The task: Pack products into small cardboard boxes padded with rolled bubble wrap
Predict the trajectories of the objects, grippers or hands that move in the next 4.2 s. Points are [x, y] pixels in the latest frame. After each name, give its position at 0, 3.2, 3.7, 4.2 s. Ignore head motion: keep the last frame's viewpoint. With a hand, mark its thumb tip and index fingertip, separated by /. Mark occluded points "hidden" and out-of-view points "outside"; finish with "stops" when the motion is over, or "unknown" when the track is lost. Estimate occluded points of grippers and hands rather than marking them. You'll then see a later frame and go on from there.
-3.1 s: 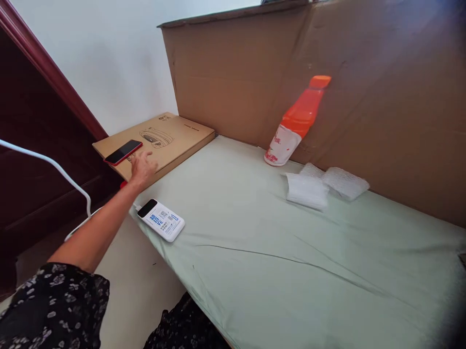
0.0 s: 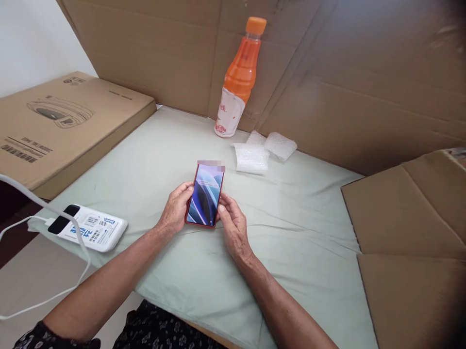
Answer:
small cardboard box with snack bags: [415, 305] hidden hidden [265, 263]

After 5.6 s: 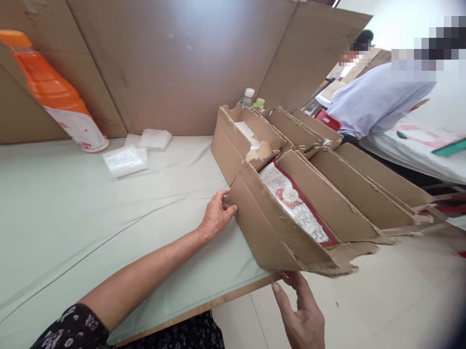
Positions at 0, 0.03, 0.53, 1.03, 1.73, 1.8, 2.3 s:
rolled bubble wrap: hidden hidden hidden [235, 214] [138, 158] stops
folded bubble wrap piece: hidden hidden hidden hidden [255, 112] [257, 104] [156, 119]
left hand: [234, 207]/[229, 192] [236, 207]/[230, 191] [236, 235]/[242, 222] [244, 210]/[246, 198] [186, 161]/[185, 156] [199, 153]/[193, 144] [147, 126]/[145, 134]
right hand: [274, 278]/[280, 265] [274, 277]/[279, 262] [297, 202]/[292, 199] [279, 213]/[268, 203] [256, 113]/[254, 116] [253, 109]/[250, 112] [303, 165]/[304, 171]

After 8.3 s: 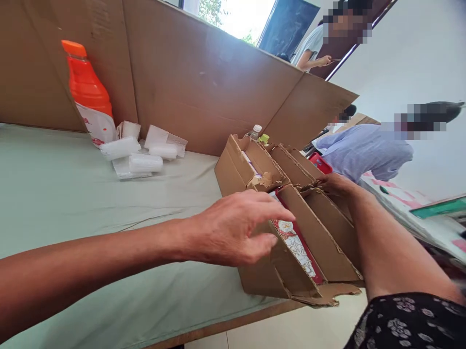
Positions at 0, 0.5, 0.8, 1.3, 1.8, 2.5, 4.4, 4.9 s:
small cardboard box with snack bags: [288, 252] [288, 252] [288, 252] [288, 252] [278, 235] [129, 226] hidden [126, 210]
bubble wrap sheet: hidden hidden [231, 173] [151, 139] [151, 139] [151, 139] [189, 166] [173, 213]
left hand: [268, 237]/[295, 229] [286, 226]/[290, 207] [239, 176]/[234, 178] [147, 158]/[146, 157] [114, 225]/[123, 222] outside/[21, 242] unknown

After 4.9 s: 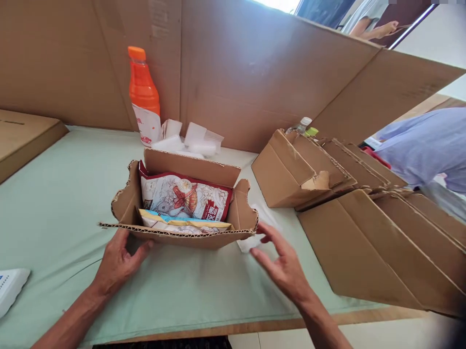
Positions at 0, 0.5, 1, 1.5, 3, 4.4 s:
small cardboard box with snack bags: [183, 208] [184, 193] [177, 185] stops
bubble wrap sheet: [261, 228] [261, 228] [261, 228] [261, 228] [226, 263] [225, 263]
left hand: [150, 237]/[142, 232] [149, 228]/[139, 235] [137, 219]/[138, 210] [138, 224]/[136, 210] [205, 277]/[207, 283] [203, 273]/[213, 252]
right hand: [255, 245]/[255, 225] [222, 224]/[223, 220] [215, 215]/[213, 211] [226, 219]/[225, 204] [243, 227]/[242, 214] [245, 228]/[243, 228]

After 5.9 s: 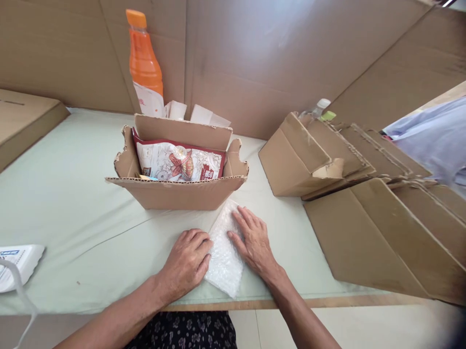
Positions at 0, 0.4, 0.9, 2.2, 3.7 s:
left hand: [206, 251]/[215, 247] [206, 252]/[214, 249] [206, 251]/[213, 250] [215, 258]/[224, 259] [218, 251]/[209, 265]
right hand: [235, 226]/[235, 210] [233, 233]/[231, 217] [254, 260]/[235, 246] [240, 266]/[236, 259] [241, 255]/[235, 251]

